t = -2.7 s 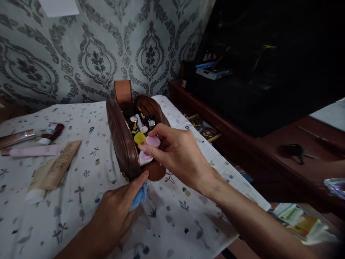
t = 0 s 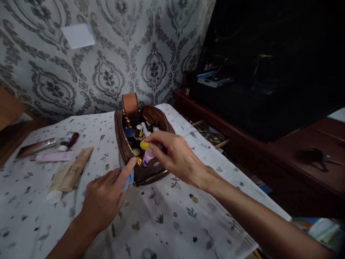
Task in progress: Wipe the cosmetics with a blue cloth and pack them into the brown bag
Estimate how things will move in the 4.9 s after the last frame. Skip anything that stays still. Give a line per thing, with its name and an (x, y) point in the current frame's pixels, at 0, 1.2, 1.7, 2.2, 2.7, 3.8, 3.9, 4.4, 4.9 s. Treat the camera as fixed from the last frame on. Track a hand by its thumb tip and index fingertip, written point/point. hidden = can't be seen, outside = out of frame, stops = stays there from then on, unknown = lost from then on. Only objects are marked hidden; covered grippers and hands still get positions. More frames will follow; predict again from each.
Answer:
blue cloth: (128, 181) (75, 178) (45, 184) (51, 208) (82, 195) (56, 193) (61, 214) (61, 215) (60, 216)
cream tube with white cap: (58, 184) hidden hidden (64, 190) (74, 217) (67, 225) (66, 221) (62, 213) (67, 209)
left hand: (127, 178)/(135, 159) (74, 179)/(74, 171) (48, 187)/(46, 183) (63, 190)/(72, 182) (84, 198)/(87, 178) (69, 192)/(79, 180) (56, 187)/(75, 182) unknown

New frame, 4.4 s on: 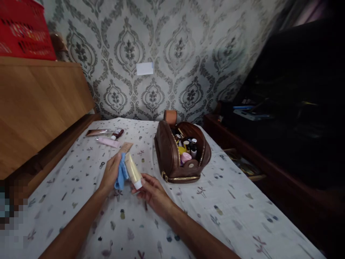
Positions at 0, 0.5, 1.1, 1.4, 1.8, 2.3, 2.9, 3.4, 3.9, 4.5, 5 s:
blue cloth: (123, 176) (123, 177) (128, 183) (149, 171) (168, 152) (167, 154) (167, 154) (169, 154) (169, 155) stops
cream tube with white cap: (133, 171) (135, 170) (148, 170) (179, 169) (229, 159) (209, 146) (182, 142) (182, 143) (179, 140) (181, 142) (181, 142)
right hand: (141, 180)/(135, 176) (137, 183)/(139, 172) (157, 178)/(157, 167) (196, 177)/(198, 165) (250, 166)/(253, 155) (221, 150)/(222, 138) (183, 141)/(181, 138) (185, 144)/(179, 137) (182, 142)/(177, 141) (192, 130)/(184, 129) (186, 139)/(186, 144)

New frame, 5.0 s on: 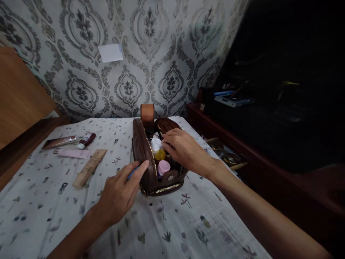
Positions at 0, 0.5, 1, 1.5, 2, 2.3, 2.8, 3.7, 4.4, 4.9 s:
blue cloth: (133, 173) (92, 173) (68, 173) (55, 172) (58, 160) (60, 162) (50, 181) (101, 186) (92, 157) (92, 156)
shiny rose-silver tube: (59, 142) (59, 142) (59, 142) (61, 142) (69, 142) (76, 150) (59, 157) (96, 188) (75, 187) (75, 187)
long tan tube: (89, 168) (89, 168) (87, 161) (78, 168) stops
slim pale pink tube: (73, 153) (73, 153) (79, 153) (77, 161) stops
left hand: (137, 177)/(149, 160) (110, 173)/(116, 160) (64, 156)/(68, 146) (57, 152)/(62, 148) (63, 145)/(67, 141) (65, 146)/(69, 143) (60, 159)/(59, 159) (101, 160)/(102, 170) (84, 146)/(78, 143) (84, 142)/(83, 146)
right hand: (161, 143)/(162, 147) (160, 145)/(160, 148) (124, 196)/(109, 196) (111, 217)/(102, 221) (114, 215)/(110, 222) (115, 216)/(110, 223) (117, 218)/(115, 225) (116, 217)/(112, 222) (113, 218)/(108, 218) (93, 202)/(92, 193)

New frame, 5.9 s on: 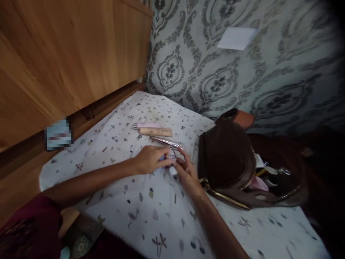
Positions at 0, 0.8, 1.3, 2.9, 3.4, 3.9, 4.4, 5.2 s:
blue cloth: (167, 158) (162, 157) (166, 156) (168, 157) (173, 164) (162, 167) (192, 166) (255, 160)
small dark red tube with white cap: (172, 164) (171, 163) (173, 162) (180, 161) (181, 167) (177, 168) (222, 173) (339, 163)
brown leather cosmetics bag: (251, 165) (251, 165) (251, 165) (251, 165) (251, 165) (251, 165) (251, 165) (253, 176)
left hand: (173, 160)/(166, 159) (167, 153)/(169, 153) (167, 154)/(173, 151) (169, 164)/(175, 153) (176, 170)/(182, 157) (174, 169)/(173, 162) (206, 163)/(200, 155) (273, 169)/(282, 164)
right hand: (172, 159)/(175, 146) (173, 172)/(176, 161) (174, 170)/(174, 163) (183, 167)/(182, 164) (183, 169)/(182, 165) (181, 172)/(183, 166) (244, 179)/(234, 181) outside

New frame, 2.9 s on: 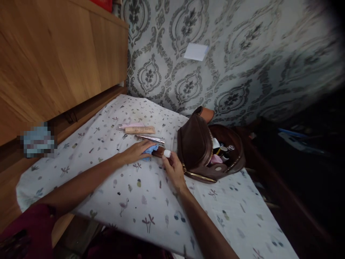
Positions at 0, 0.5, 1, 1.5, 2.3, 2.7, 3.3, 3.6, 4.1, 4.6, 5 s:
blue cloth: (151, 150) (156, 154) (147, 158) (168, 151) (211, 141) (211, 141) (208, 141) (209, 140) (205, 134) (159, 147) (153, 148)
small dark red tube with white cap: (161, 152) (161, 156) (158, 156) (184, 152) (252, 136) (225, 132) (216, 136) (219, 138) (210, 136) stops
brown leather cosmetics bag: (210, 148) (210, 148) (210, 148) (210, 148) (213, 155) (212, 155) (210, 155) (211, 155) (213, 150) stops
left hand: (152, 155)/(157, 145) (158, 159)/(162, 148) (156, 158)/(156, 152) (177, 147)/(175, 142) (222, 146)/(228, 143) (218, 146)/(225, 141) (217, 144)/(222, 140) (218, 144)/(221, 139) (215, 132)/(214, 123) (164, 145)/(164, 140) (158, 147)/(156, 140)
right hand: (163, 156)/(164, 154) (164, 157)/(163, 153) (162, 159)/(163, 154) (199, 152)/(195, 156) (268, 135)/(261, 137) (235, 131)/(236, 129) (222, 137)/(222, 138) (231, 135)/(226, 139) (257, 138)/(248, 140) (224, 161)/(219, 162) (167, 163)/(164, 168)

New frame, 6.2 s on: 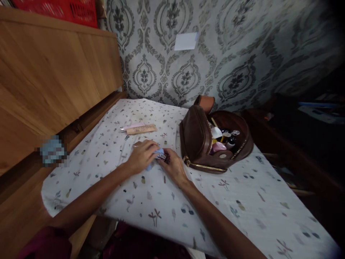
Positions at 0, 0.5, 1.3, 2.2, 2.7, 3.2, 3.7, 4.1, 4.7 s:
blue cloth: (158, 153) (134, 151) (137, 150) (159, 154) (140, 142) (145, 148) (138, 141) (157, 154) (144, 158)
shiny rose-silver tube: (160, 156) (153, 152) (152, 155) (160, 160) (148, 157) (152, 157) (151, 155) (158, 159) (154, 157)
left hand: (157, 151)/(159, 150) (138, 143)/(138, 144) (144, 145)/(140, 146) (159, 157)/(155, 155) (140, 144)/(139, 145) (148, 149)/(143, 153) (139, 140)/(135, 145) (155, 154)/(159, 150) (150, 149)/(145, 155)
right hand: (160, 159)/(160, 150) (159, 159)/(159, 152) (157, 161)/(158, 155) (160, 163)/(160, 159) (157, 162)/(158, 159) (158, 163)/(159, 156) (160, 159)/(160, 156) (160, 163)/(156, 158) (158, 161)/(159, 155)

